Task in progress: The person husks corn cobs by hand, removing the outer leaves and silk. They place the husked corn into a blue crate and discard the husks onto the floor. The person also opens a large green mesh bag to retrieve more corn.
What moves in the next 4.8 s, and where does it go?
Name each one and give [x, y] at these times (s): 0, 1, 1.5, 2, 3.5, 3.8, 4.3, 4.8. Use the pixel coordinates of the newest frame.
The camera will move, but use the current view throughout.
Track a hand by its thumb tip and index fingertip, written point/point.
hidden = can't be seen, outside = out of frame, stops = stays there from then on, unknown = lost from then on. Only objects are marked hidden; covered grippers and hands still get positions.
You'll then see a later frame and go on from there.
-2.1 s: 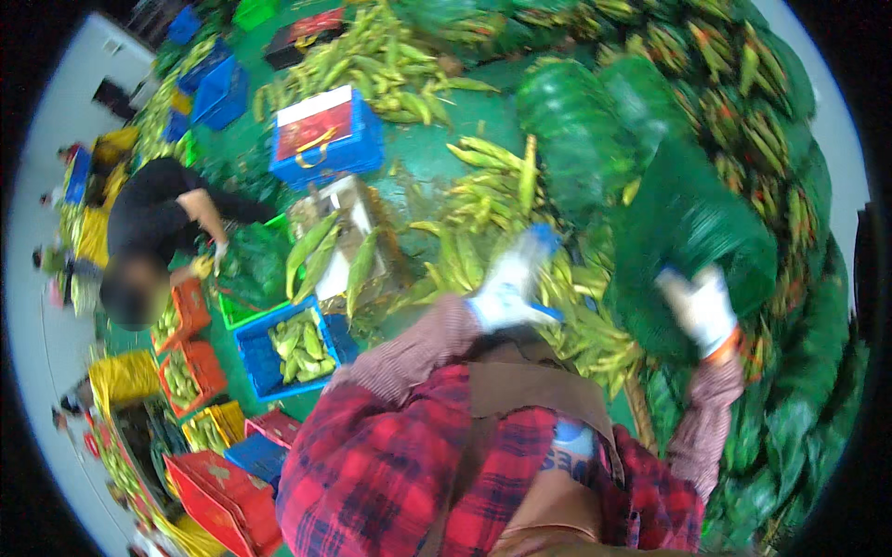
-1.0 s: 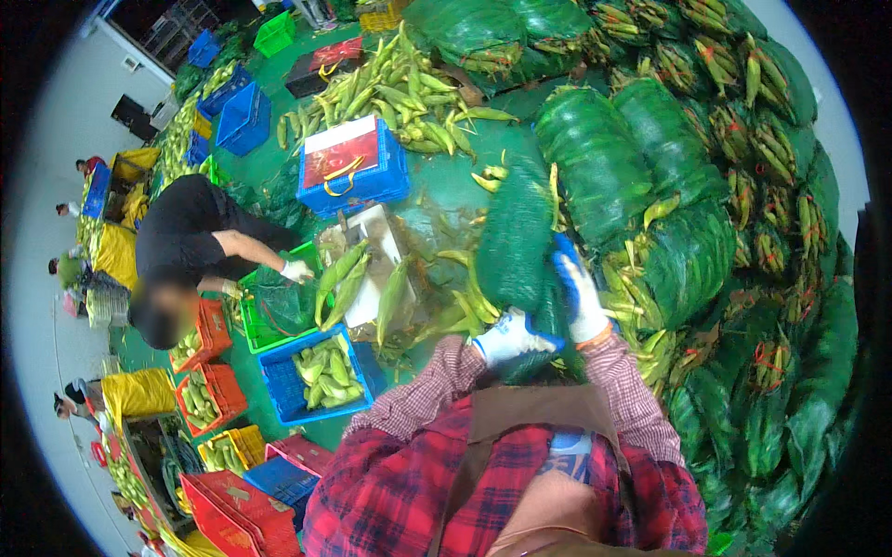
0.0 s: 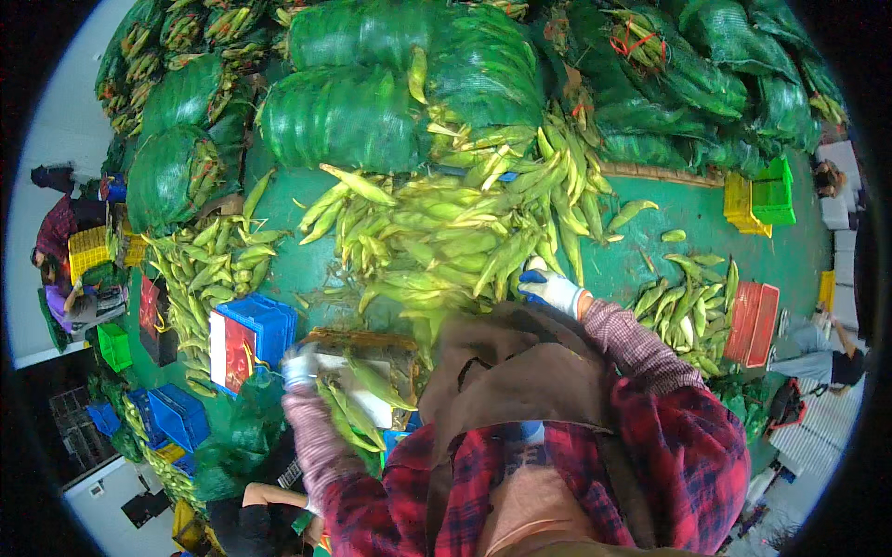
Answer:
curved knife: hidden [613, 361] [605, 374] [622, 371] [518, 149] [503, 138] [479, 122] [438, 145]
yellow-green ear of corn: [417, 75] [417, 75] [417, 75] [417, 75] [417, 75] [417, 75] [417, 75] [419, 100]
left hand: [311, 344]/[301, 342] [495, 269]/[493, 267] [472, 289]/[471, 286] [498, 282]/[494, 280] [471, 111]/[470, 108] [427, 110]/[430, 109] [421, 91]/[427, 90] [399, 96]/[405, 93]
right hand: [525, 301]/[520, 286] [591, 365]/[591, 373] [605, 376]/[618, 376] [617, 376]/[618, 376] [519, 151]/[517, 159] [454, 208]/[454, 205] [471, 136]/[479, 141] [429, 157]/[442, 157]

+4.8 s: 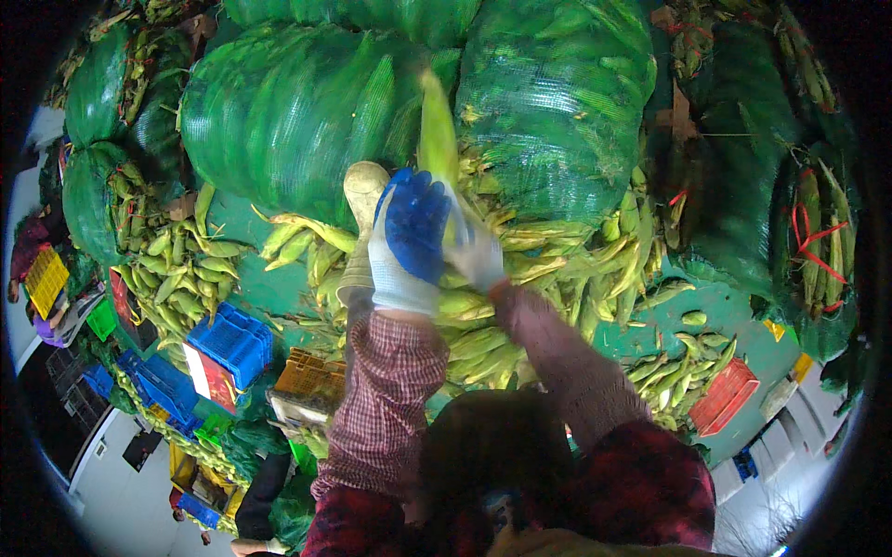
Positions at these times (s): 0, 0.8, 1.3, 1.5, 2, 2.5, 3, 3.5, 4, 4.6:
curved knife: [457, 216] [533, 15] [496, 65] [501, 118] [493, 128] [534, 131] [621, 215] [610, 228] [630, 275] [650, 123]
green mesh sack of corn: [555, 111] [555, 111] [555, 111] [555, 111] [555, 111] [555, 111] [555, 111] [574, 100] [621, 130] [609, 85]
left hand: [389, 197]/[405, 175] [474, 145]/[480, 134] [415, 112]/[430, 102] [420, 114]/[437, 102] [395, 125]/[417, 110] [412, 116]/[437, 103] [474, 90]/[500, 84] [512, 142]/[485, 129] [578, 139]/[582, 129] [574, 172]/[576, 169]
right hand: [439, 247]/[459, 236] [525, 28]/[535, 24] [505, 109]/[500, 84] [488, 144]/[494, 137] [482, 139]/[491, 137] [520, 154]/[532, 130] [621, 211]/[617, 213] [608, 250]/[601, 252] [623, 301]/[619, 299] [660, 151]/[650, 151]

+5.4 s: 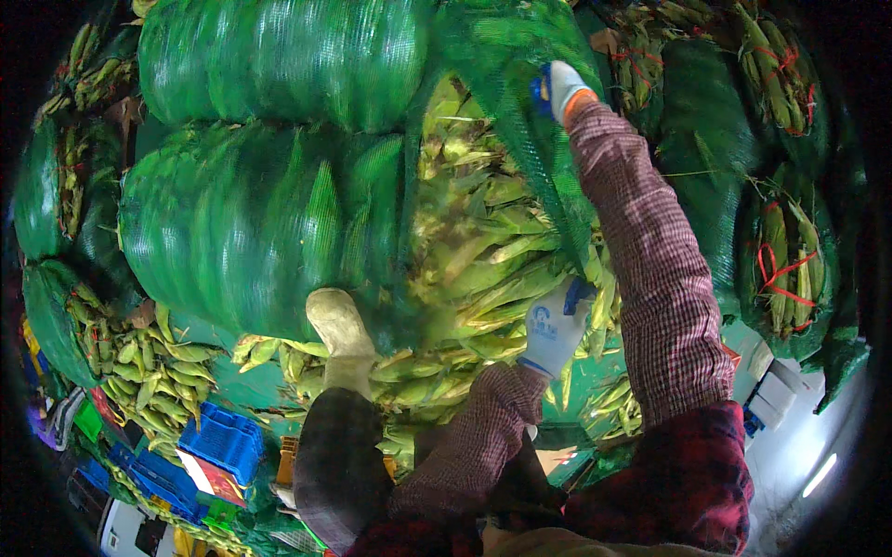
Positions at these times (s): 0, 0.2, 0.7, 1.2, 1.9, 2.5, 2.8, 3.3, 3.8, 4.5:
curved knife: [545, 77] [516, 82] [571, 115] [628, 158] [555, 69] [469, 123] [516, 80] [560, 61] [700, 156] [641, 111]
green mesh sack of corn: [516, 125] [503, 121] [547, 136] [602, 181] [577, 138] [583, 108] [575, 81] [604, 103] [639, 170] [629, 181]
left hand: [585, 298]/[586, 286] [594, 297]/[594, 282] [609, 308]/[603, 296] [658, 375]/[654, 366] [484, 181]/[438, 166] [463, 193]/[425, 168] [467, 192]/[430, 167] [461, 193]/[424, 168] [466, 190]/[432, 165] [458, 191]/[425, 168]
right hand: [538, 80]/[543, 82] [522, 86]/[521, 94] [464, 218]/[473, 222] [623, 187]/[631, 177] [553, 78]/[560, 94] [495, 155]/[494, 147] [519, 83]/[525, 96] [537, 99]/[560, 89] [695, 182]/[705, 175] [634, 128]/[643, 123]

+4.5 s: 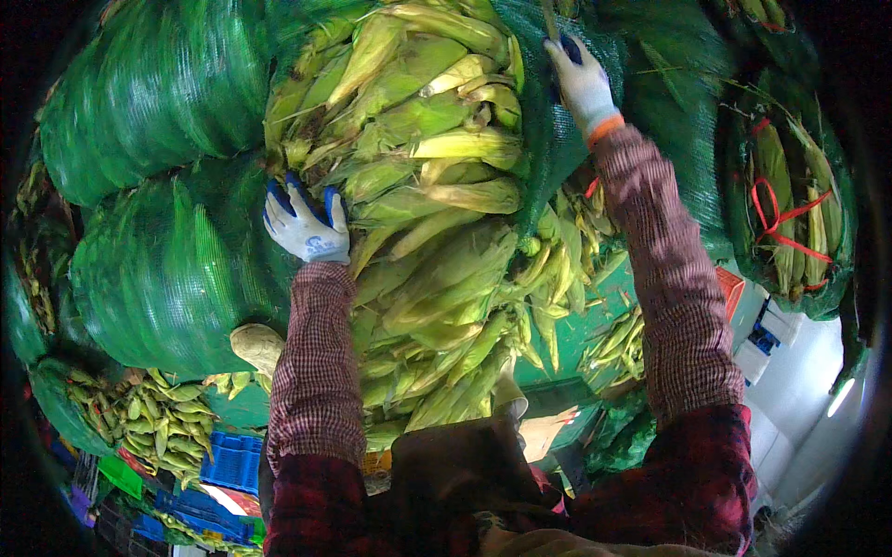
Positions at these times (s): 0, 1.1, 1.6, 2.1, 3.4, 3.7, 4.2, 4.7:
curved knife: [552, 25] [510, 353] [564, 376] [614, 402] [550, 423] [605, 378] [622, 391] [519, 425]
green mesh sack of corn: [551, 118] [567, 173] stops
left hand: [332, 191]/[287, 179] [325, 183]/[279, 172] [437, 367]/[402, 347] [593, 491]/[579, 469] [526, 496]/[527, 488] [485, 519]/[480, 512] outside [380, 363]/[348, 347]
right hand: [545, 49]/[561, 41] [515, 380]/[522, 364] [572, 410]/[570, 405] [615, 418]/[614, 414] [576, 428]/[579, 418] [612, 392]/[614, 381] [620, 406]/[623, 400] [524, 446]/[528, 431]

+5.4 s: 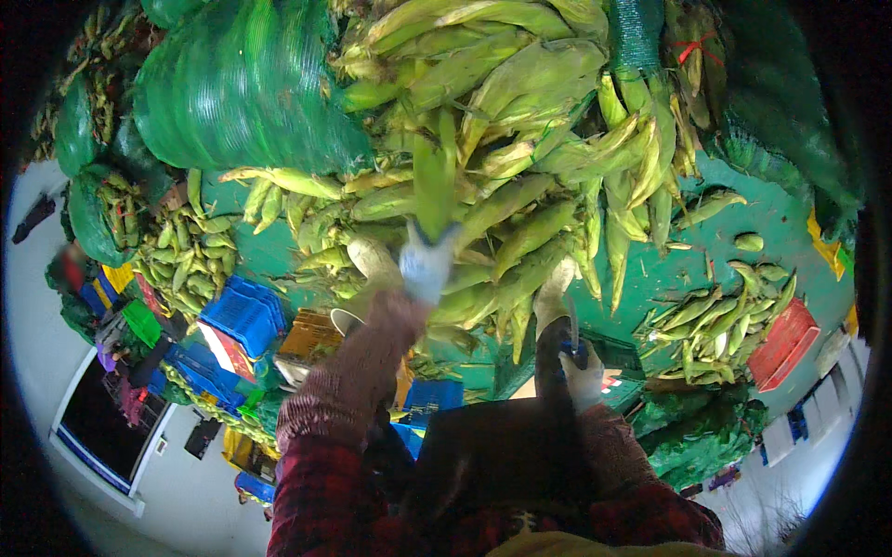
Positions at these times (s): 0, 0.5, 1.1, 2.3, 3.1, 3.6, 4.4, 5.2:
curved knife: [574, 331] [582, 337] [581, 344] [580, 344] [597, 335] [600, 337] [591, 331] [583, 331]
green ear of corn: [433, 181] [470, 236] [470, 236] [470, 236] hidden hidden hidden hidden
long pointed ear of corn: hidden hidden hidden hidden hidden hidden [422, 101] [411, 135]
left hand: [457, 233]/[425, 225] [498, 141]/[467, 77] [453, 92]/[428, 31] [519, 133]/[475, 64] [532, 281]/[522, 229] [468, 124]/[449, 86] [469, 263]/[456, 227] [429, 193]/[388, 173]
right hand: [561, 354]/[571, 345] [568, 359]/[580, 346] [569, 366]/[579, 357] [568, 366]/[576, 358] [581, 359]/[589, 351] [582, 363]/[589, 355] [575, 360]/[585, 350] [568, 358]/[582, 347]

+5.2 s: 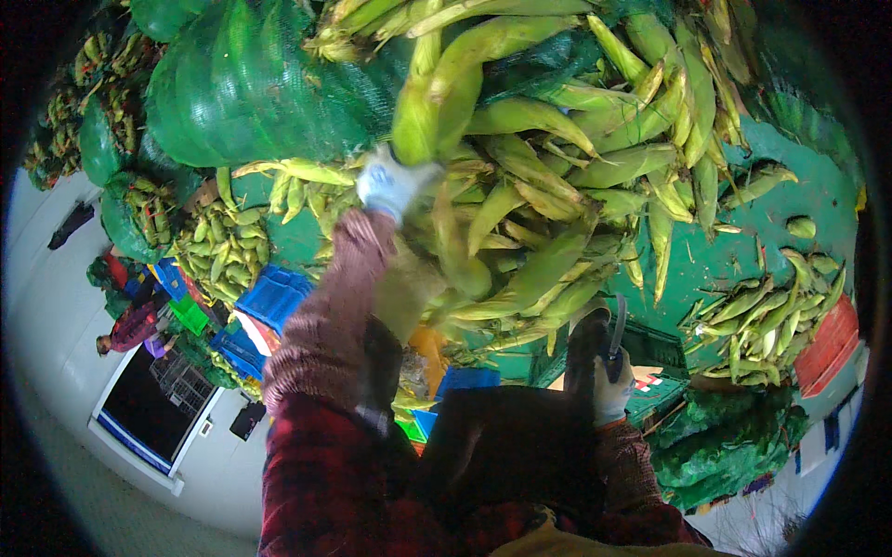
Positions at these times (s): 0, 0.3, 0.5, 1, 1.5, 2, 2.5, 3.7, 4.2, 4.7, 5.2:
long pointed ear of corn: [415, 109] [506, 218] [540, 264] [680, 170] stops
slender green ear of corn: hidden [452, 93] [452, 93] [450, 68] [450, 100] [434, 108] [444, 74] [510, 268] stops
thick green ear of corn: hidden hidden hidden hidden hidden hidden hidden [383, 1] outside outside [429, 16]
left hand: [437, 169]/[395, 150] [533, 284]/[489, 259] [570, 328]/[540, 310] [476, 114]/[415, 81] [466, 164]/[455, 152] [534, 233]/[498, 181] [461, 117]/[406, 87] [372, 20]/outside [385, 15]/outside [401, 47]/[360, 14] [406, 63]/[377, 15]

